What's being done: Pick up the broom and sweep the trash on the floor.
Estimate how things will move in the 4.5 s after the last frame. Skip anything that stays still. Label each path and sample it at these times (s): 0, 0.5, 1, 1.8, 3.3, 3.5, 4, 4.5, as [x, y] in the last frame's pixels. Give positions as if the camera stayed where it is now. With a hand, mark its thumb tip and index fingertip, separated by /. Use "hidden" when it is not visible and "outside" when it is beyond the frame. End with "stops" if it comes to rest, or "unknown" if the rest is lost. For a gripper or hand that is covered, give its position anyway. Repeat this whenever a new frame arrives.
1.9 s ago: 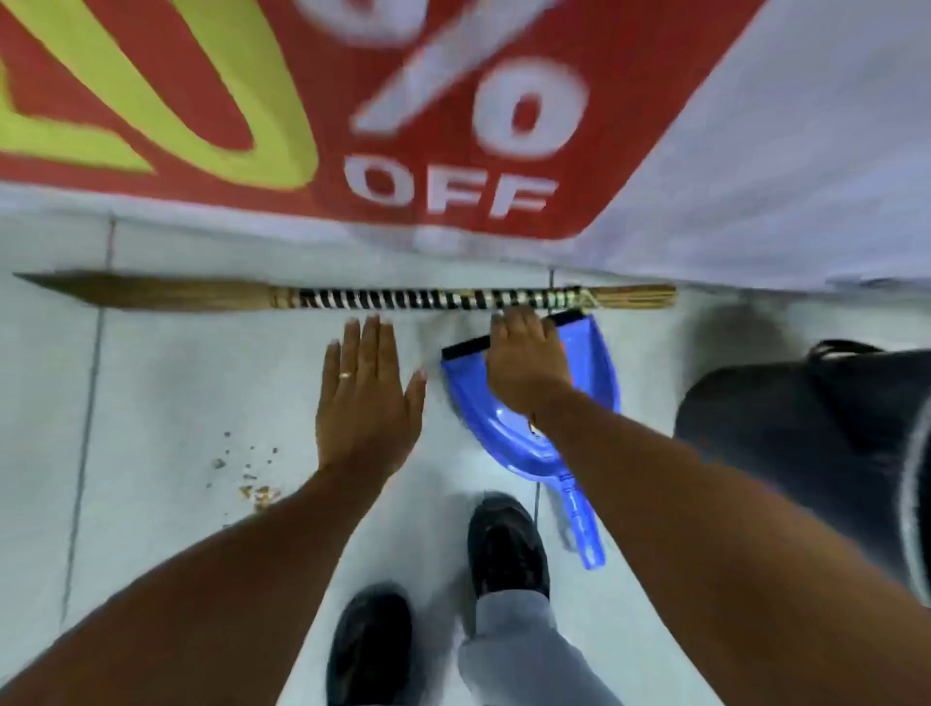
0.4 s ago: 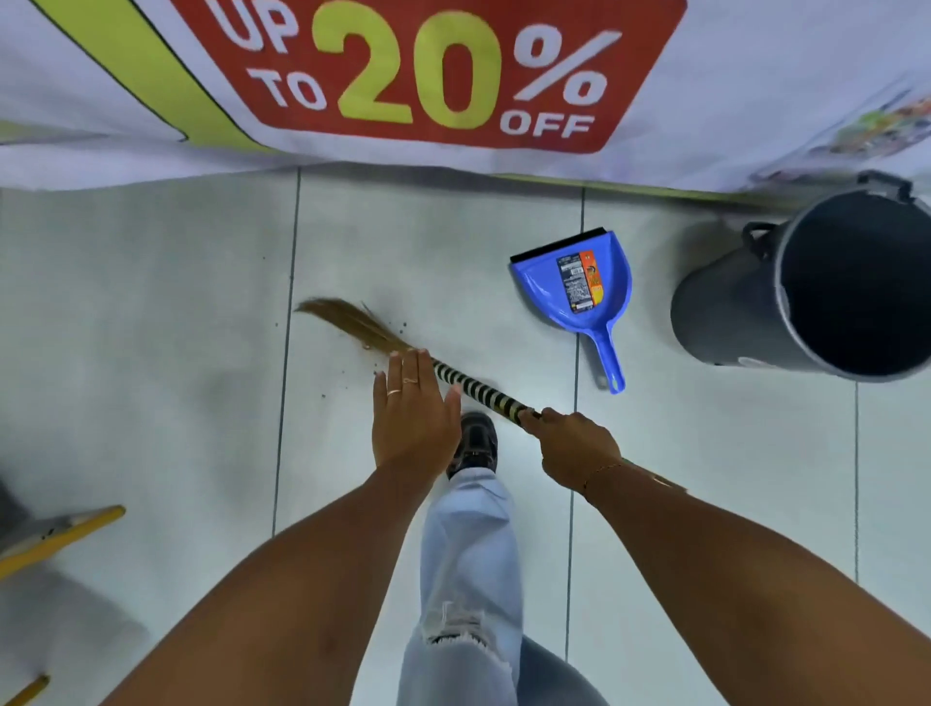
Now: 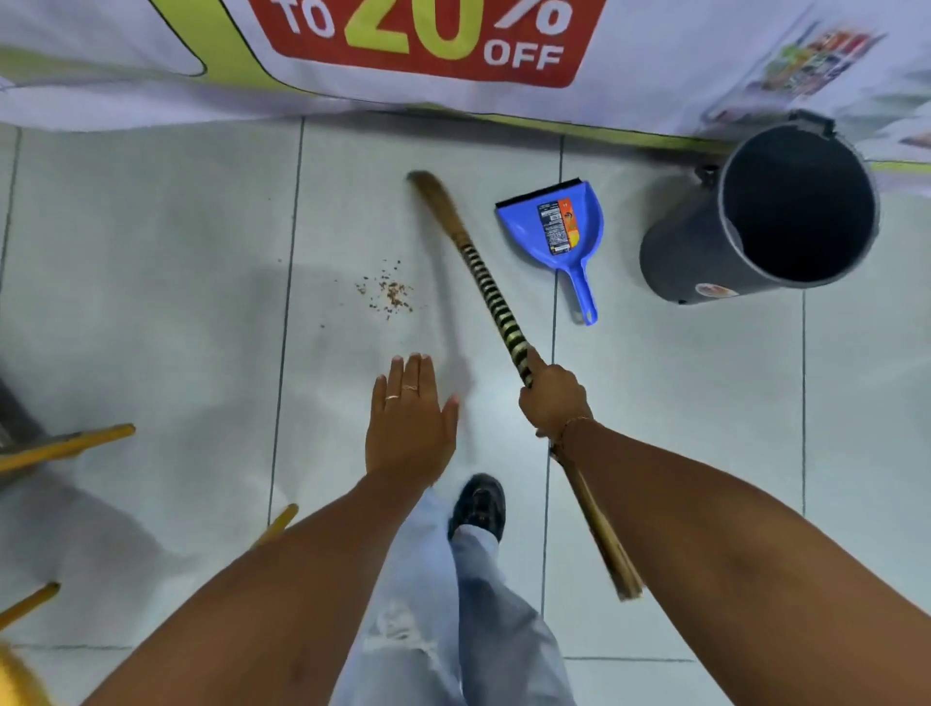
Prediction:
straw broom with striped handle: [487, 287] [415, 383] [447, 440] [381, 410] [421, 214] [397, 193] [376, 210] [422, 191]
small pile of brown crumbs: [390, 293] [382, 294] [365, 294] stops
left hand: [451, 395]/[417, 363] [363, 431]/[336, 393] [308, 450]/[284, 404] [248, 467]/[223, 422] [341, 285]/[307, 264] [388, 254]/[352, 240] [390, 262]/[353, 252] [418, 271]/[382, 261]
right hand: [528, 391]/[528, 349] [451, 463]/[452, 441] [426, 522]/[443, 502] [374, 521]/[396, 490] [450, 269]/[459, 271] [454, 232]/[457, 233] [457, 193]/[446, 200] [571, 225]/[531, 217]

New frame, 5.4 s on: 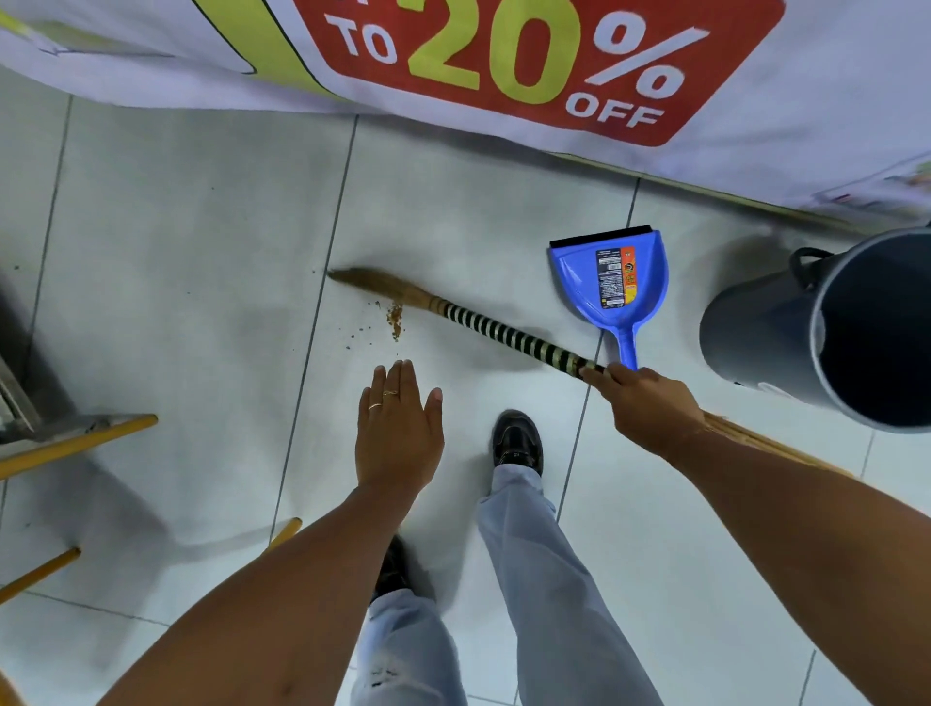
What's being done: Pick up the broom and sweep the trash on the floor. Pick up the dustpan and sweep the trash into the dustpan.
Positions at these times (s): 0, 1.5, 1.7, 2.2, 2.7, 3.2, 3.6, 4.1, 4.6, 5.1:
straw broom with striped handle: [492, 329] [249, 460] [192, 459] [271, 463] [436, 336] [502, 342] [575, 327] [735, 315] [692, 327] [599, 345]
blue plastic dustpan: [615, 285] [615, 285] [615, 285] [615, 285] [615, 285] [615, 285] [615, 285] [615, 285] [603, 294] [513, 343]
left hand: [430, 394]/[398, 360] [165, 529]/[150, 482] [143, 523]/[125, 477] [134, 530]/[121, 481] [276, 466]/[253, 424] [444, 394]/[414, 358] [490, 423]/[461, 385] [650, 374]/[611, 367] [608, 364]/[582, 347] [502, 392]/[472, 383]
right hand: [616, 406]/[586, 375] [258, 589]/[270, 545] [204, 539]/[223, 516] [258, 538]/[271, 514] [465, 413]/[480, 397] [602, 384]/[578, 365] [679, 439]/[665, 400] [701, 396]/[692, 400] [655, 412]/[677, 404] [597, 429]/[623, 417]

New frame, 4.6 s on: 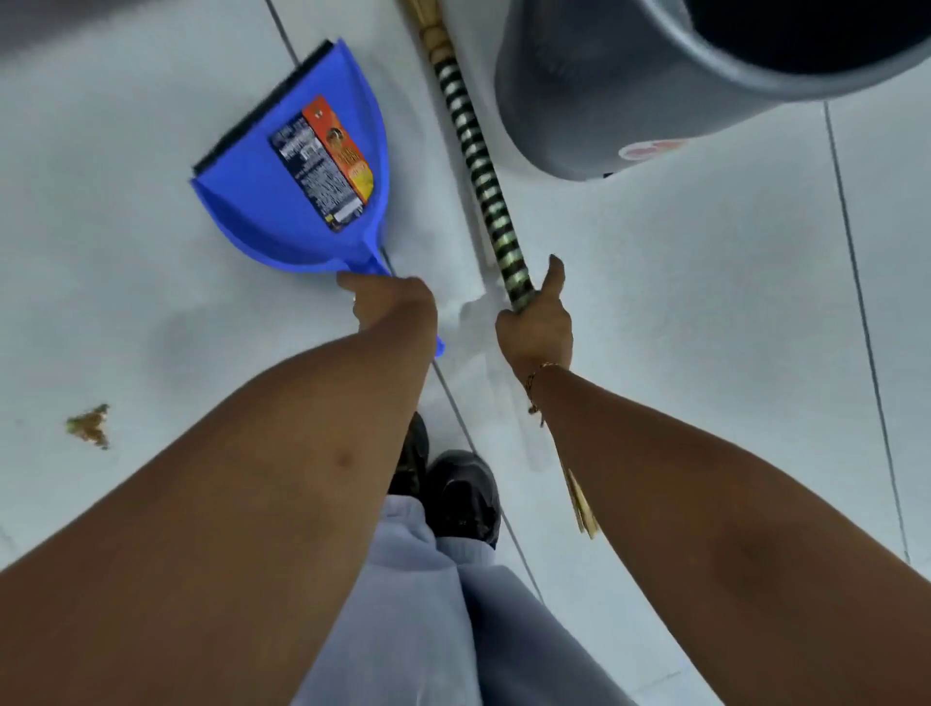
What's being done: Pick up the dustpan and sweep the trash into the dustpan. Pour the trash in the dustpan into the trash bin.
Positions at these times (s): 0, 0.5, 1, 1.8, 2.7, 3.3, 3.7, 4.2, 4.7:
straw broom with striped handle: [470, 138] [45, 424] outside [185, 615] [103, 533] [89, 685] hidden [797, 169] outside
blue plastic dustpan: [316, 182] [135, 401] [34, 663] [33, 543] [29, 542] outside outside outside hidden
small pile of brown crumbs: [89, 425] [89, 425] [89, 425] [81, 491] [120, 458] [67, 486] [33, 297] hidden hidden
left hand: [392, 288]/[345, 288] [151, 519]/[123, 519] outside [16, 654]/outside outside outside outside outside unknown
right hand: [508, 311]/[537, 273] [369, 455]/[415, 391] [242, 564]/[276, 519] [371, 580]/[364, 547] [307, 465]/[307, 440] [331, 650]/[335, 581] [218, 618]/[226, 483] [774, 487]/[710, 386] [830, 453]/[743, 320]

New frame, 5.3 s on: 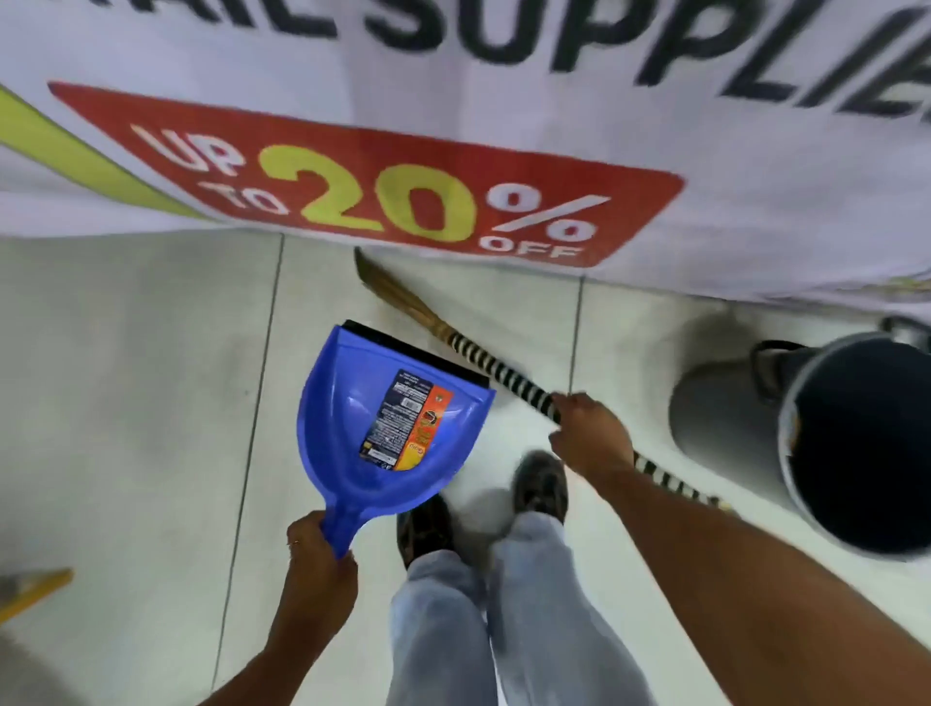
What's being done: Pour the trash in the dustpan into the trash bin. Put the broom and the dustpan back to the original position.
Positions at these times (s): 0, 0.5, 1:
straw broom with striped handle: [495, 367] [419, 292] [467, 308]
blue plastic dustpan: [386, 429] [410, 406] [596, 443]
left hand: [336, 557]/[337, 533] [398, 492]/[396, 477] [577, 484]/[557, 467]
right hand: [560, 435]/[554, 400] [516, 315]/[507, 305] [678, 526]/[664, 488]

